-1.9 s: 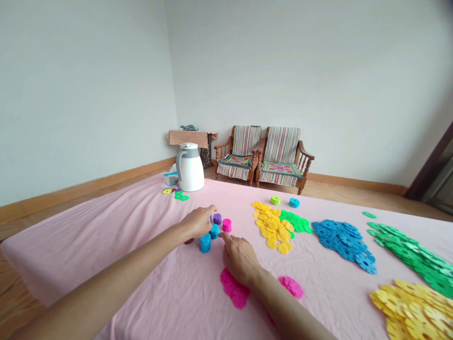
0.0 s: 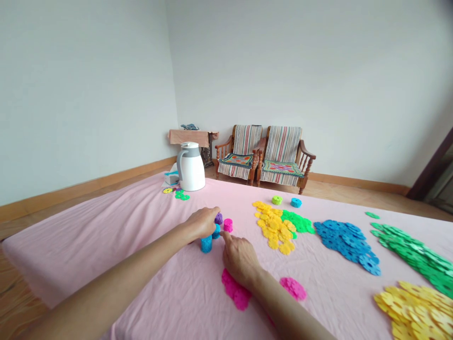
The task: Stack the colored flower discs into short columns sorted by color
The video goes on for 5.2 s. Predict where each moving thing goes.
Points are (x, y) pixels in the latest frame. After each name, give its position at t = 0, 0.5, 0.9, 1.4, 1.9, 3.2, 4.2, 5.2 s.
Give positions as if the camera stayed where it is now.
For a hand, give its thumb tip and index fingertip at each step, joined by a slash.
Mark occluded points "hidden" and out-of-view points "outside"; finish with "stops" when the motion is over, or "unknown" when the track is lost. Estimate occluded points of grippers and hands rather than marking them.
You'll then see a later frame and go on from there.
left hand: (213, 225)/(220, 216) (212, 224)/(220, 213) (221, 238)/(226, 239) (242, 305)/(241, 280) (229, 223)/(236, 210) (230, 232)/(239, 217) (258, 299)/(259, 282) (277, 277)/(281, 276)
right hand: (230, 248)/(222, 239) (230, 248)/(222, 237) (245, 237)/(238, 231) (289, 281)/(281, 264) (292, 242)/(287, 237) (292, 245)/(286, 240) (296, 306)/(290, 286) (314, 267)/(310, 268)

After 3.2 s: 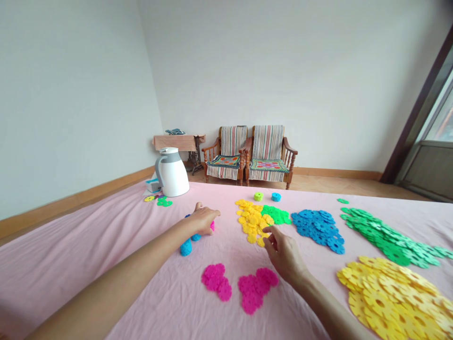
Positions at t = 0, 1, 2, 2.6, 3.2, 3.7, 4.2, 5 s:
magenta flower disc: hidden hidden (283, 259) (262, 250) hidden hidden hidden hidden
magenta flower disc: hidden hidden hidden hidden hidden (274, 257) (247, 248) hidden
left hand: (211, 233)/(220, 218) (232, 294)/(234, 278) (252, 271)/(256, 269) (244, 259)/(248, 250) stops
right hand: (266, 238)/(263, 234) (268, 295)/(263, 277) (286, 256)/(283, 257) (269, 251)/(264, 247) (266, 244)/(260, 243) (284, 263)/(276, 256) (253, 246)/(252, 248) (270, 288)/(263, 274)

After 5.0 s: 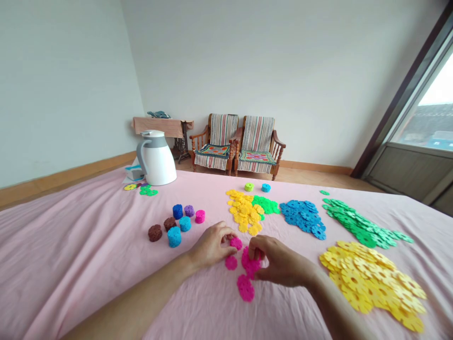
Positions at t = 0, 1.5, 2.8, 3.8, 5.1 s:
left hand: (239, 250)/(238, 241) (236, 251)/(237, 243) (235, 250)/(239, 240) (236, 249)/(237, 242) (220, 245)/(230, 248)
right hand: (261, 275)/(254, 262) (263, 268)/(258, 259) (250, 246)/(247, 246) (245, 239)/(242, 240) (253, 247)/(243, 249)

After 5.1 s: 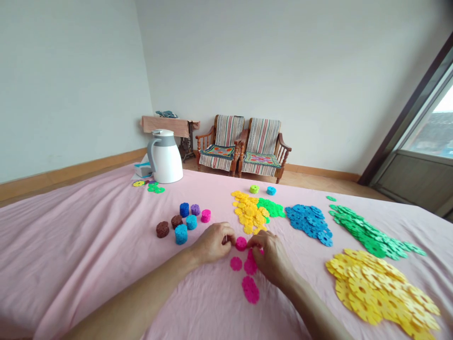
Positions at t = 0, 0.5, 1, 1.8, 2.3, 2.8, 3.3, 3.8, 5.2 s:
magenta flower disc: hidden hidden hidden hidden (252, 256) (252, 256) (251, 240) (248, 234) hidden
left hand: (225, 245)/(236, 249) (243, 254)/(246, 238) (244, 252)/(244, 244) stops
right hand: (258, 249)/(248, 251) (259, 272)/(247, 265) (259, 272)/(247, 268) (252, 236)/(249, 238) (259, 262)/(254, 255) (258, 260)/(252, 256) (252, 245)/(251, 242) (248, 240)/(248, 238) (257, 262)/(252, 259)

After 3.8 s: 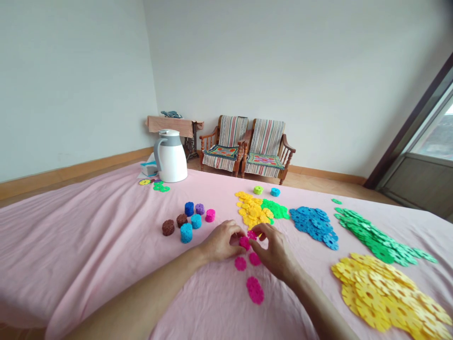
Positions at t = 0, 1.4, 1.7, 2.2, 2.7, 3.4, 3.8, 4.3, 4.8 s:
magenta flower disc: hidden hidden hidden hidden hidden (266, 257) (266, 258) (258, 242) (245, 238)
left hand: (247, 252)/(247, 243) (245, 252)/(247, 243) (246, 251)/(247, 242) (246, 251)/(248, 243) (245, 249)/(237, 243) (244, 251)/(239, 238) (247, 253)/(246, 238) (246, 252)/(246, 241) (247, 251)/(244, 241)
right hand: (253, 241)/(252, 238) (262, 263)/(257, 259) (261, 249)/(261, 252) (258, 235)/(256, 238) (264, 248)/(257, 250) (273, 256)/(266, 251) (271, 262)/(266, 259) (259, 248)/(255, 243) (249, 242)/(247, 234)

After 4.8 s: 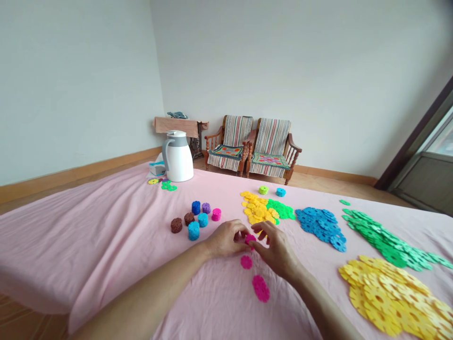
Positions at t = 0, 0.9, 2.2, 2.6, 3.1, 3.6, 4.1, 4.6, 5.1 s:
magenta flower disc: (246, 262) (246, 262) (246, 262) (246, 262) (246, 262) (246, 262) (249, 266) (253, 237) hidden
magenta flower disc: hidden hidden (270, 259) (271, 258) (251, 236) hidden hidden hidden hidden
right hand: (255, 241)/(252, 233) (274, 262)/(267, 256) (271, 253)/(269, 247) (274, 257)/(272, 256) (254, 234)/(257, 236) (261, 262)/(254, 263) (257, 268)/(254, 267) (257, 231)/(261, 237) (265, 270)/(262, 267)

